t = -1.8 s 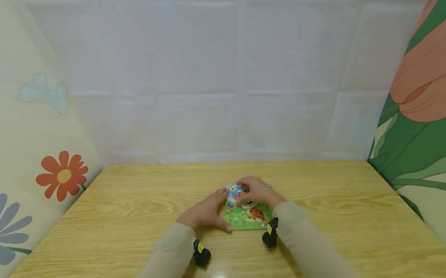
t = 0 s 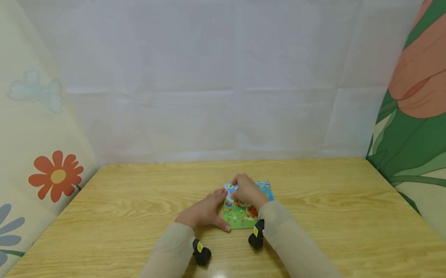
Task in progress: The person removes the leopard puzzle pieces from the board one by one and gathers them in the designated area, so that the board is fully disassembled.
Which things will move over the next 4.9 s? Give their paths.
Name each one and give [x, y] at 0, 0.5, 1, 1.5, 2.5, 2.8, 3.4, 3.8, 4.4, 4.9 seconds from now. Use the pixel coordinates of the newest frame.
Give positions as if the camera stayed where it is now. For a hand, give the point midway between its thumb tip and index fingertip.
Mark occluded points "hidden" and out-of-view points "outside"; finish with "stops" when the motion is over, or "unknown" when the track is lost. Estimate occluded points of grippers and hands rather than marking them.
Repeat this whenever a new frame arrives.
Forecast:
sky corner puzzle piece with yellow insect: [231, 189] [233, 187] [239, 184] [251, 182] [274, 181] [277, 183] stops
right hand: [218, 190] [219, 185] [224, 178] [236, 174] [260, 174] [264, 176] [264, 178] [266, 174] [254, 169] [238, 174]

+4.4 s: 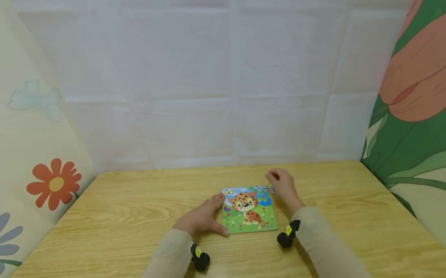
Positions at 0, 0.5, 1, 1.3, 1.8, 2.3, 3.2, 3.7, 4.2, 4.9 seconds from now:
right hand: [252, 173] [236, 178] [227, 187] [226, 191] [225, 196] [225, 195] [224, 194] [225, 194] [224, 194] [229, 186]

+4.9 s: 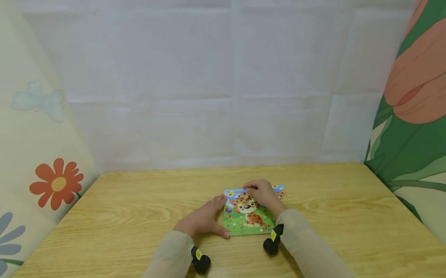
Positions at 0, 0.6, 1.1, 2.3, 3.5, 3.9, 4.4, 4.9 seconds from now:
leopard forehead puzzle piece: [246, 194] [250, 188] [262, 186] [287, 187] [292, 190] [291, 189] [291, 190] [296, 190]
right hand: [230, 188] [236, 179] [248, 177] [274, 177] [278, 183] [278, 184] [278, 184] [280, 177]

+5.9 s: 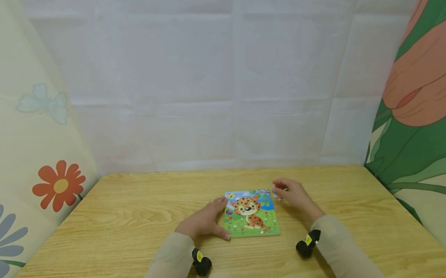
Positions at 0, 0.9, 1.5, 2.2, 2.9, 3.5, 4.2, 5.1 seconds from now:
blue corner puzzle piece with green leaves: [264, 197] [264, 197] [263, 196] [261, 195] [260, 195] [261, 194] [267, 190] [289, 187]
right hand: [258, 185] [244, 195] [244, 198] [244, 198] [242, 196] [242, 194] [249, 187] [272, 181]

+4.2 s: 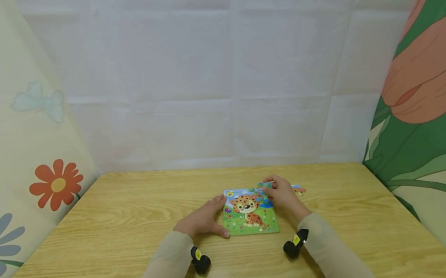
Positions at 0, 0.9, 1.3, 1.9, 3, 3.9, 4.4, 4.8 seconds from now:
blue corner puzzle piece with green leaves: [266, 188] [288, 185] [297, 186] [306, 187] [311, 190] stops
right hand: [248, 185] [271, 179] [279, 178] [290, 178] [297, 183] [299, 180] [295, 176] [282, 174]

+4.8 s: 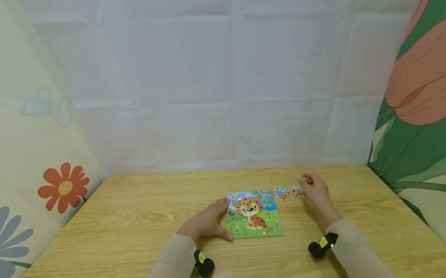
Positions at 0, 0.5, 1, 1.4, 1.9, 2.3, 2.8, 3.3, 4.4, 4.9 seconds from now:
grass puzzle piece with purple butterfly: [235, 212] [235, 212] [235, 212] [235, 212] [235, 212] [235, 211] [234, 211] [235, 211] [244, 203] [257, 199]
right hand: [285, 176] [263, 183] [239, 196] [226, 205] [225, 209] [226, 209] [225, 208] [225, 208] [233, 194] [245, 190]

